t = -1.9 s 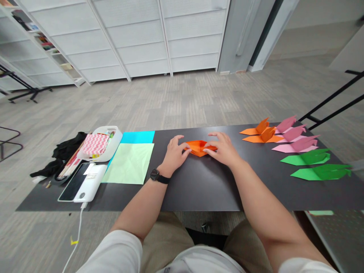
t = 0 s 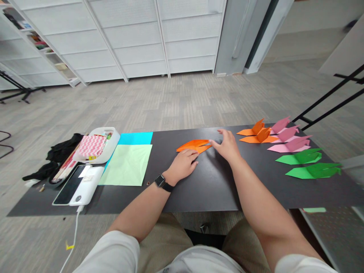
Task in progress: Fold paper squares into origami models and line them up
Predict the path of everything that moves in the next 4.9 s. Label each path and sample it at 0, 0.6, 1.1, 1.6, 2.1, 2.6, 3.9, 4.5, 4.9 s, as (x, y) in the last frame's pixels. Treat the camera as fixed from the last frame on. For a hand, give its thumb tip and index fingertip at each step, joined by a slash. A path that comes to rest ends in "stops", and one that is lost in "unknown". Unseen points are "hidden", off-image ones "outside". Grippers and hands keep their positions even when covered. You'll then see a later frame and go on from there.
left hand: (197, 162)/(201, 156) (198, 163)/(201, 157) (197, 162)/(201, 157) (198, 163)/(202, 153) (198, 164)/(201, 156) (195, 166)/(195, 155) (186, 151)/(187, 152) (190, 154)/(191, 151) (192, 154)/(193, 154)
right hand: (212, 140)/(216, 130) (200, 149)/(217, 131) (212, 143)/(230, 129) (218, 136)/(216, 128) (200, 152)/(194, 151) (198, 153)/(194, 152) (200, 152)/(197, 154) (199, 150)/(196, 150) (197, 154)/(194, 149)

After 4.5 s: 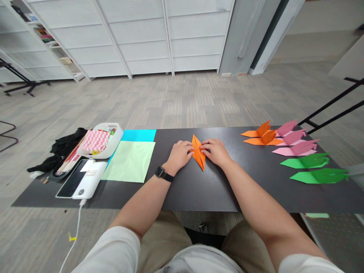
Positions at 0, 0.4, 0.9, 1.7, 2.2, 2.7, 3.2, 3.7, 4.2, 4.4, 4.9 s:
left hand: (193, 153)/(194, 151) (195, 154)/(196, 154) (196, 155)/(200, 154) (195, 155)/(196, 153) (195, 155)/(197, 153) (195, 155)/(197, 153) (195, 155)/(197, 153) (193, 153)/(195, 147) (182, 149)/(182, 142) (178, 149)/(180, 143) (186, 149)/(189, 146)
right hand: (202, 150)/(199, 149) (200, 154)/(197, 148) (201, 156)/(197, 151) (201, 152)/(204, 138) (210, 150)/(217, 135) (215, 145)/(220, 134) (218, 142)/(220, 132) (199, 152)/(199, 148) stops

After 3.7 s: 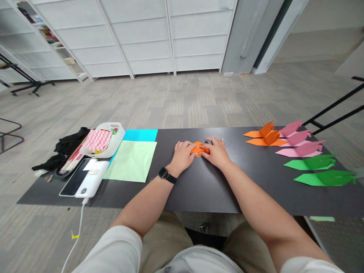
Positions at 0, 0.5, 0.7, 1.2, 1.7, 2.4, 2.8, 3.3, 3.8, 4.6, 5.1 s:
left hand: (195, 153)/(197, 147) (184, 149)/(184, 142) (180, 149)/(182, 143) (188, 149)/(191, 146) (188, 150)/(191, 149) (196, 153)/(197, 154) (197, 156)/(196, 158) (194, 154)/(197, 156) (194, 155)/(199, 157) (186, 155)/(197, 158) (188, 151)/(197, 150)
right hand: (201, 153)/(201, 148) (200, 153)/(200, 148) (200, 153)/(200, 148) (200, 153)/(200, 148) (203, 152)/(202, 148) (202, 154)/(201, 153) (202, 154)/(203, 157) (202, 154)/(203, 155) (202, 153)/(200, 146) stops

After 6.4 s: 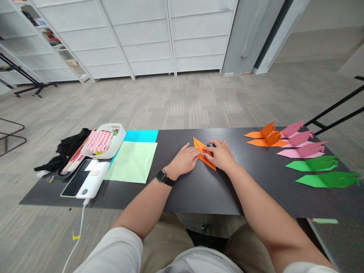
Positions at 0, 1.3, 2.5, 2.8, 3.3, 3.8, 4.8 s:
left hand: (196, 158)/(203, 156) (197, 156)/(199, 157) (192, 155)/(200, 157) (190, 156)/(200, 158) (196, 159)/(201, 158) (191, 159)/(192, 159) (193, 152)/(195, 154)
right hand: (204, 154)/(203, 151) (203, 155)/(201, 152) (204, 153)/(203, 145) (211, 153)/(211, 142) (203, 152)/(200, 149) stops

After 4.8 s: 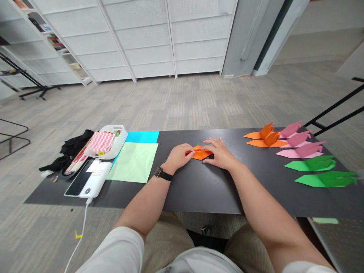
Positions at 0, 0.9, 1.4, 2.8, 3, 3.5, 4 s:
left hand: (193, 152)/(195, 154) (195, 152)/(194, 154) (200, 159)/(201, 156) (198, 156)/(198, 155) stops
right hand: (204, 161)/(200, 150) (205, 151)/(206, 153) (206, 151)/(206, 152) (203, 155)/(205, 156) (203, 154)/(205, 156) (204, 154)/(205, 154) (206, 154)/(206, 146)

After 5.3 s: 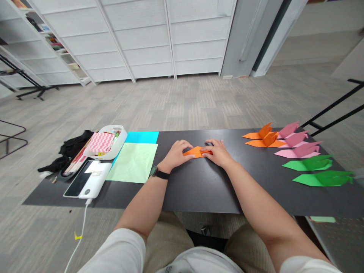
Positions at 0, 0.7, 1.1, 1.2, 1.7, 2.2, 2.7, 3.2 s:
left hand: (194, 157)/(194, 151) (198, 158)/(199, 155) (199, 158)/(199, 150) (201, 161)/(202, 152) (198, 160)/(201, 151) (197, 158)/(199, 156) stops
right hand: (204, 154)/(201, 151) (211, 148)/(206, 142) (203, 154)/(200, 149) (204, 153)/(201, 148) (205, 154)/(199, 151) (202, 158)/(200, 152) stops

